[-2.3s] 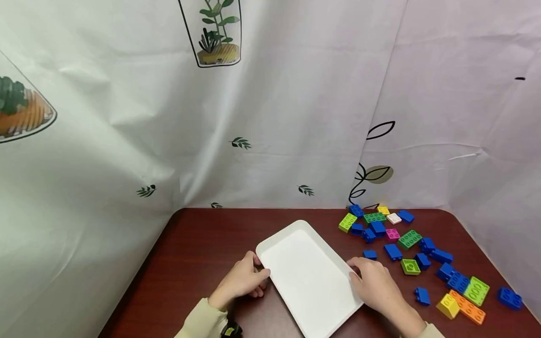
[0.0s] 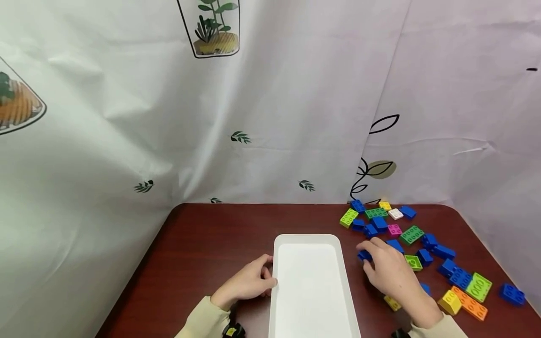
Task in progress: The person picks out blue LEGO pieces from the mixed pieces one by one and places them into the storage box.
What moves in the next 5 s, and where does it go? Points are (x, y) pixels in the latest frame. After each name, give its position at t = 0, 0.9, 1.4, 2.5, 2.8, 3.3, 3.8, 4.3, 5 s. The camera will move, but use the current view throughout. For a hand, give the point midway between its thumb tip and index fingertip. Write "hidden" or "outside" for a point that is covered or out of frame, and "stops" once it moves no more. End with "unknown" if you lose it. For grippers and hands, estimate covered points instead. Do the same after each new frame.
small thin blue brick: (364, 255) (320, 275) (319, 287) stops
tall blue brick: (396, 245) (396, 245) (396, 245) (392, 245) (391, 246) (390, 244) (374, 241) (336, 254) (323, 267)
right hand: (359, 258) (312, 282) (308, 286) (390, 246) (390, 251) (391, 249) (370, 245) (331, 260) (317, 273)

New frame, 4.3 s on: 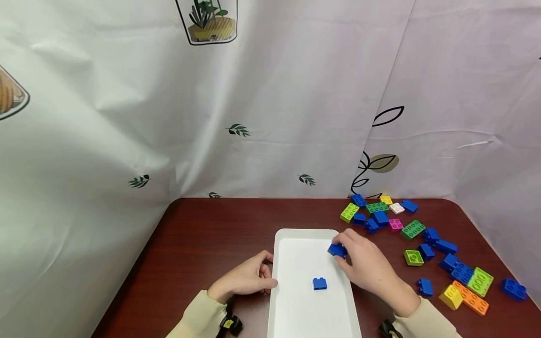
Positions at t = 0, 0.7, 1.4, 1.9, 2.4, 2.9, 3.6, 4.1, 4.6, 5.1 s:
tall blue brick: (337, 251) (324, 264) (321, 269) stops
small blue brick: (371, 226) (371, 226) (371, 226) (371, 226) (371, 226) (370, 229) (368, 238) (366, 240) (350, 245) (320, 279)
right hand: (332, 256) (318, 270) (320, 263) (343, 246) (364, 233) (367, 233) (365, 241) (362, 243) (345, 251) (313, 289)

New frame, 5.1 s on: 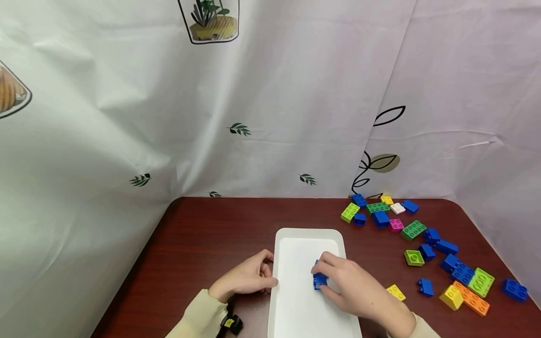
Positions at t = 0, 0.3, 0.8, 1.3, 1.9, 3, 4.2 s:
small blue brick: (320, 279) (309, 298) (304, 317) stops
right hand: (313, 289) (301, 309) (287, 322) (288, 317) (305, 302) (363, 232) (373, 231)

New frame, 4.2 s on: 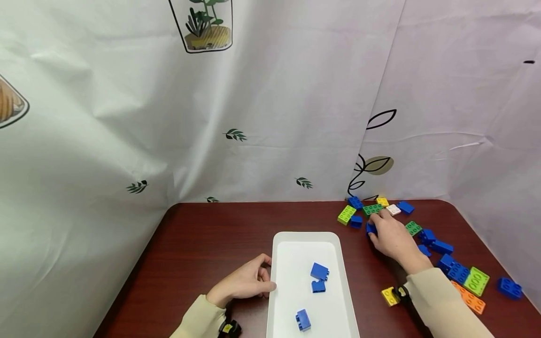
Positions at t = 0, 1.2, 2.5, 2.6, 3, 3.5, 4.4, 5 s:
large blue brick: (372, 228) (361, 248) (316, 316) (316, 321) (324, 323) stops
right hand: (369, 233) (359, 253) (309, 330) (305, 331) (299, 324) (299, 320) (324, 267) (349, 228)

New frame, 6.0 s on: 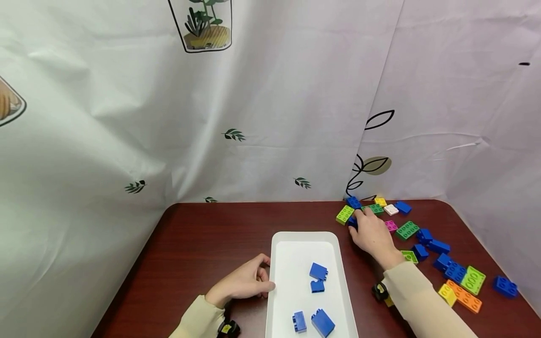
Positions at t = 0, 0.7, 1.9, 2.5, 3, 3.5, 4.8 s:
square blue brick: (353, 222) (352, 224) (346, 246) (323, 277) (309, 299) (307, 303) (307, 303)
right hand: (352, 224) (356, 229) (349, 254) (322, 283) (306, 306) (294, 305) (326, 249)

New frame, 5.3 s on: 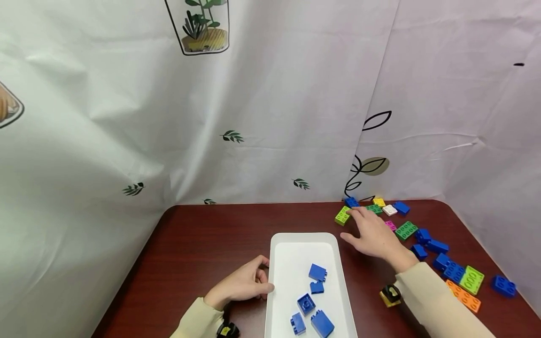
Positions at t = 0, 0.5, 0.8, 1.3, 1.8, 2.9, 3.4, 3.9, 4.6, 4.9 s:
rectangular blue brick: (352, 202) (351, 202) (350, 202) (355, 214) (361, 237) (366, 259) (353, 269) (339, 295) (334, 309) (334, 309)
right hand: (345, 225) (349, 219) (348, 221) (351, 231) (360, 245) (362, 265) (348, 278) (332, 309) (320, 310) (322, 307)

